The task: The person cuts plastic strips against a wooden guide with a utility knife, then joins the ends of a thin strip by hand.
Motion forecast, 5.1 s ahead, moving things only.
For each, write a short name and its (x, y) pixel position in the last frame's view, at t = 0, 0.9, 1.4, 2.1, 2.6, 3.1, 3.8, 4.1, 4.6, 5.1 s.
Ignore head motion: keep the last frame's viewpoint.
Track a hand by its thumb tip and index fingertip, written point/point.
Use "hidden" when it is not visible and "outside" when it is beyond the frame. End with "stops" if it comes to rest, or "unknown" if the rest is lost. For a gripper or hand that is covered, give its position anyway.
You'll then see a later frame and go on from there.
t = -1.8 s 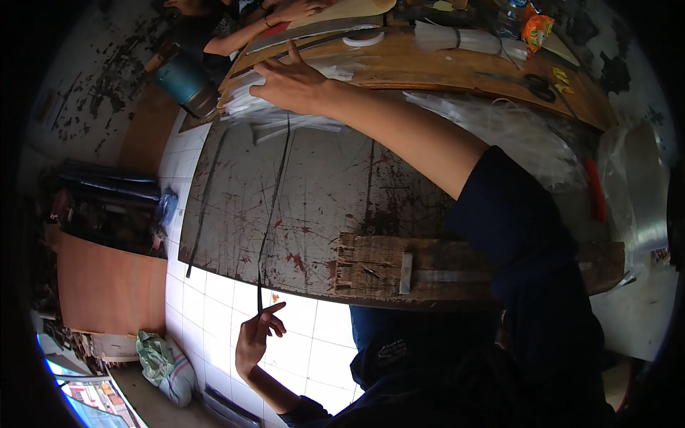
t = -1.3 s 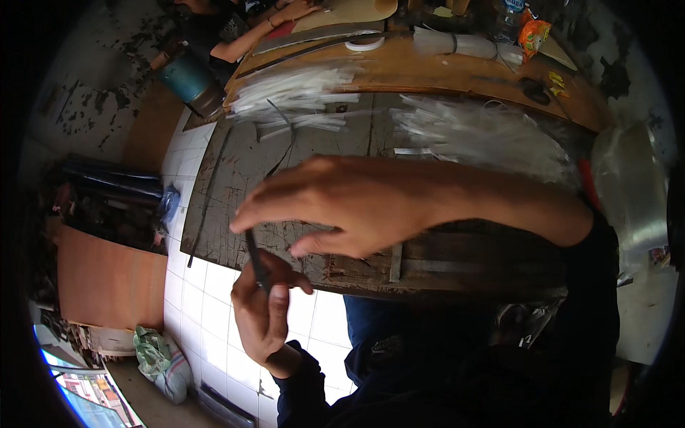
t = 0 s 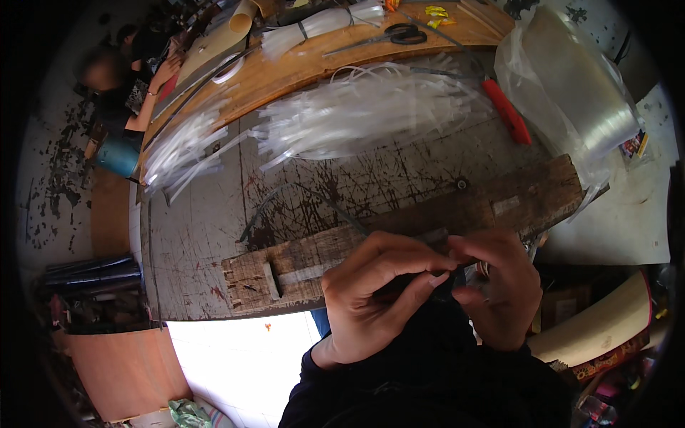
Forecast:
thin black strip: (326, 202) (338, 210) (348, 208) (355, 191) (361, 204) (370, 271) (446, 281) (440, 307) (432, 306) (435, 307)
left hand: (440, 276)/(443, 262) (442, 276)/(417, 235) (435, 276)/(410, 228) (435, 274)/(402, 228) (413, 282)/(398, 255) (392, 283)/(421, 285) (431, 312)/(450, 310) (442, 326)/(435, 291) (431, 315)/(398, 257) (429, 313)/(397, 294)
right hand: (442, 282)/(460, 240) (439, 277)/(451, 262) (437, 282)/(452, 262) (434, 280)/(446, 263) (456, 267)/(465, 253) (499, 319)/(501, 311) (439, 300)/(446, 272) (436, 316)/(447, 300) (430, 316)/(449, 302) (428, 319)/(447, 302)

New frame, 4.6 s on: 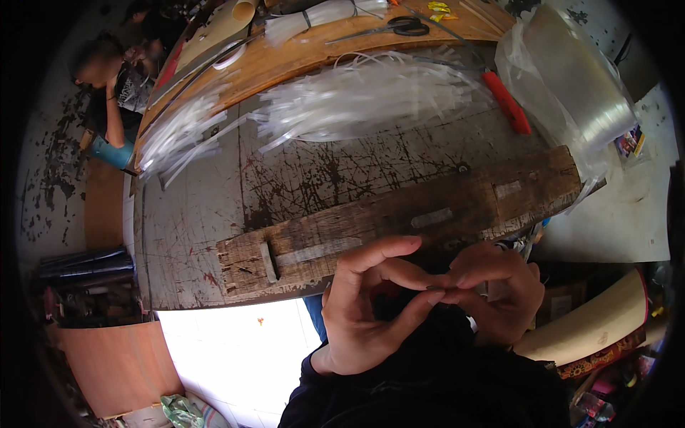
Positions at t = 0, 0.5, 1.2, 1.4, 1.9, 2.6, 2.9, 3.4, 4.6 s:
thin black strip: (439, 287) (441, 288) (448, 283) (449, 279) (459, 276) (452, 287) stops
left hand: (437, 297)/(406, 231) (435, 295)/(404, 272) (428, 283)/(428, 285) (427, 279)/(434, 283) (461, 301)/(433, 265) (443, 294)/(439, 279) (439, 294)/(437, 281) (442, 292)/(438, 277) (455, 307)/(435, 275)
right hand: (435, 299)/(457, 282) (433, 302)/(454, 282) (439, 293)/(458, 277) (443, 289)/(459, 274) (453, 282)/(470, 267) (451, 294)/(461, 280) (446, 300)/(462, 275) (446, 291)/(458, 273) (447, 286)/(458, 273)

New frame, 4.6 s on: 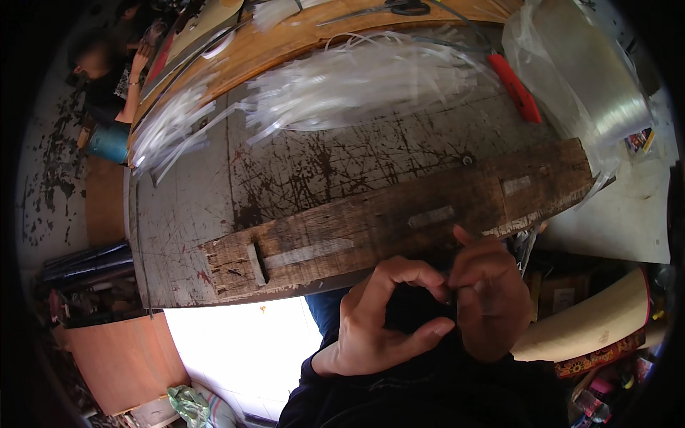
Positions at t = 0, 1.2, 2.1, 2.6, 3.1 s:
thin black strip: (451, 295) (344, 317) (182, 316) (153, 261) (161, 305)
left hand: (453, 316)/(433, 282) (137, 326)/(139, 313) (114, 378)/(108, 377) (150, 258)/(123, 262) (138, 317)/(140, 312)
right hand: (447, 291)/(458, 280) (631, 201)/(627, 188) outside (128, 263)/(138, 244) (130, 254)/(134, 253)

